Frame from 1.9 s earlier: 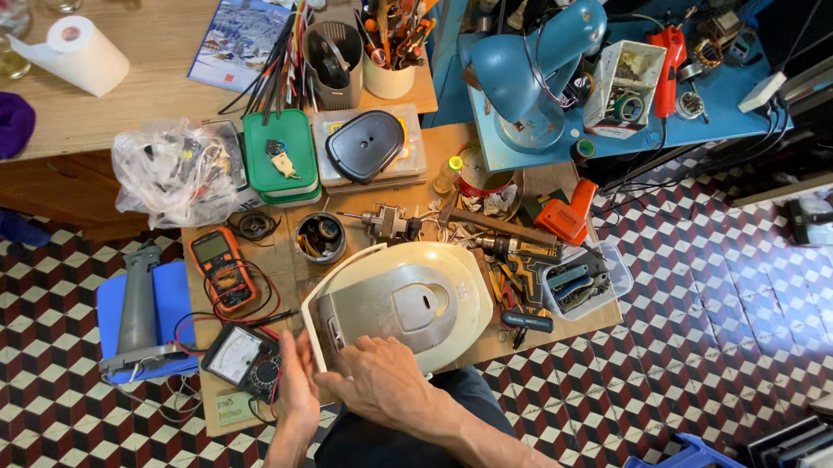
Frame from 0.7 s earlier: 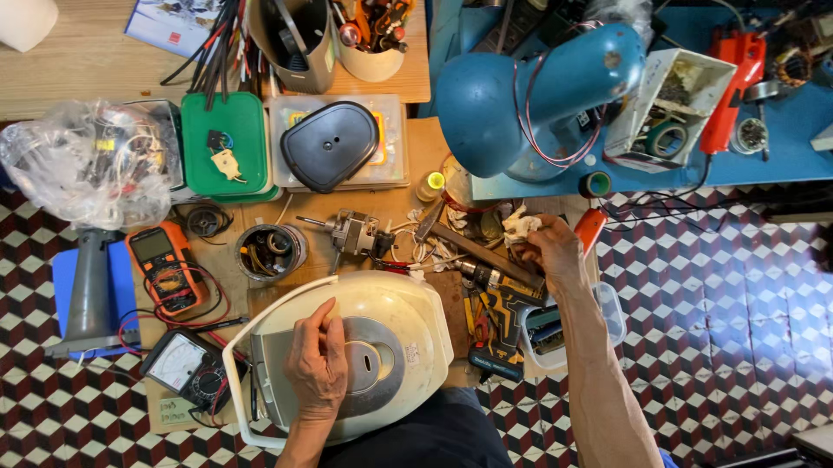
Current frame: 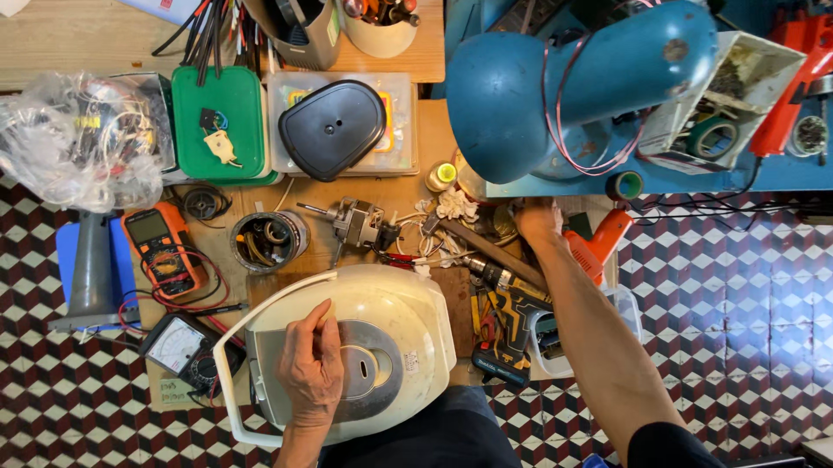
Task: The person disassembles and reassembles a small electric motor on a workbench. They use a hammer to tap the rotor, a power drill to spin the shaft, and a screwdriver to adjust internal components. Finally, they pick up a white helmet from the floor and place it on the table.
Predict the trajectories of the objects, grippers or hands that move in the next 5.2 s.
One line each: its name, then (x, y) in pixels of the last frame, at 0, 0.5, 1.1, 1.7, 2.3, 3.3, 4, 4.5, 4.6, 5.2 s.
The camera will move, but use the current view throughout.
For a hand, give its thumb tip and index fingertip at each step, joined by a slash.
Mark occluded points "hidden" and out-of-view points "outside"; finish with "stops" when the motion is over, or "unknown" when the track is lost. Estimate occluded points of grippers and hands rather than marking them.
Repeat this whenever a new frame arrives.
cream and silver rice cooker: (351, 351) (350, 348) (345, 379) (333, 383) (334, 382) (369, 381) (370, 377) (353, 398) (345, 397) (335, 384)
small white tissue: hidden (524, 217) (416, 327) (381, 322) hidden (433, 405) (411, 428) (368, 453) (323, 458) (325, 347)
left hand: (331, 320)/(328, 303) (327, 325)/(325, 311) (339, 346)/(331, 322) (335, 334)/(324, 304) (316, 339)/(296, 308) (327, 340)/(302, 305) (329, 324)/(308, 289) (215, 367)/(201, 322) (185, 395)/(173, 349) (219, 390)/(214, 358)
right hand: (519, 207)/(526, 197) (535, 217)/(532, 211) (428, 332)/(426, 315) (375, 357)/(382, 329) (352, 348)/(356, 320) (431, 420)/(440, 396) (401, 446)/(418, 423) outside/(366, 451) outside/(328, 455) (277, 362)/(271, 332)

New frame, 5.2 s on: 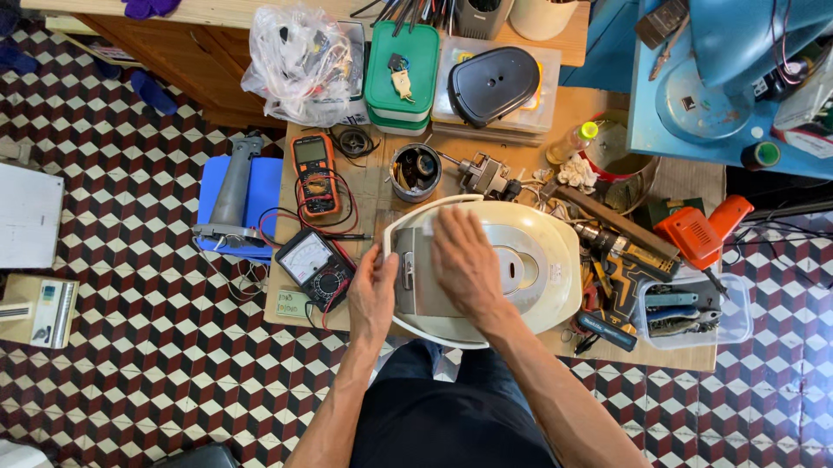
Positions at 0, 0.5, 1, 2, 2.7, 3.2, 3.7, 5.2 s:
cream and silver rice cooker: (484, 273) (490, 261) (489, 255) (491, 259) (484, 263) (491, 268) (471, 259) (501, 248)
small white tissue: (473, 247) (478, 187) (458, 198) (447, 233) (519, 271) (572, 299) hidden (519, 265)
green handwritten card: (293, 304) (293, 304) (293, 304) (293, 304) (293, 304) (293, 304) (293, 304) (312, 279)
left hand: (391, 256)/(375, 242) (433, 234)/(413, 211) (433, 228)/(411, 205) (381, 235)/(385, 220) (403, 247)/(406, 237) (492, 277)/(484, 256) (567, 282)/(541, 258) (329, 273)/(278, 259)
right hand: (438, 245)/(440, 218) (483, 188)/(481, 179) (462, 198)/(465, 192) (456, 234)/(452, 210) (424, 288)/(418, 271) (573, 308)/(576, 296) (555, 222)/(554, 214) (528, 256)/(532, 250)

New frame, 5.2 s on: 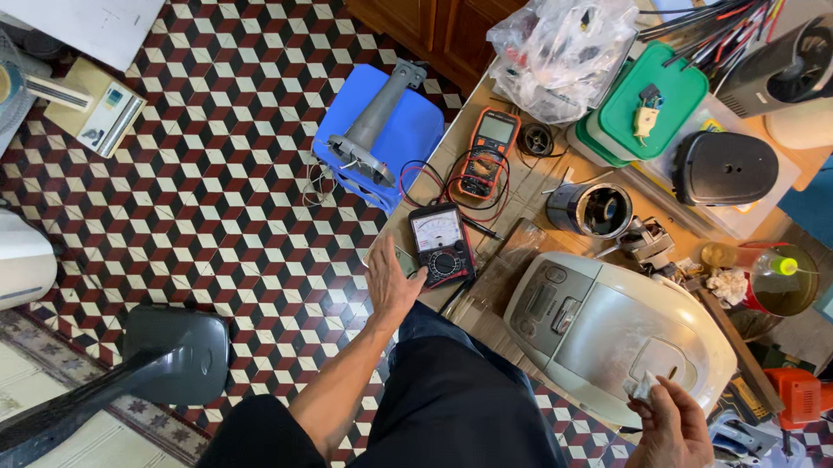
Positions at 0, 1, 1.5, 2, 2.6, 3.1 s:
cream and silver rice cooker: (620, 338) (620, 338) (620, 338) (620, 338) (620, 338) (613, 363)
small white tissue: (642, 387) (614, 388) (620, 395) (645, 433) outside (761, 448)
green handwritten card: (405, 261) (519, 217) (524, 204) stops
black analog multimeter: (441, 244) (441, 244) (446, 245) (449, 250) (549, 316) (612, 389)
left hand: (429, 269)/(391, 230) (528, 231)/(512, 199) (468, 260)/(410, 225) (450, 285)/(438, 218) (567, 306)/(550, 254) (702, 455)/(718, 407)
right hand: (661, 388)/(663, 382) (641, 394)/(636, 386) (647, 403)/(641, 392) (673, 450)/(663, 433) outside (763, 448)/(757, 437)

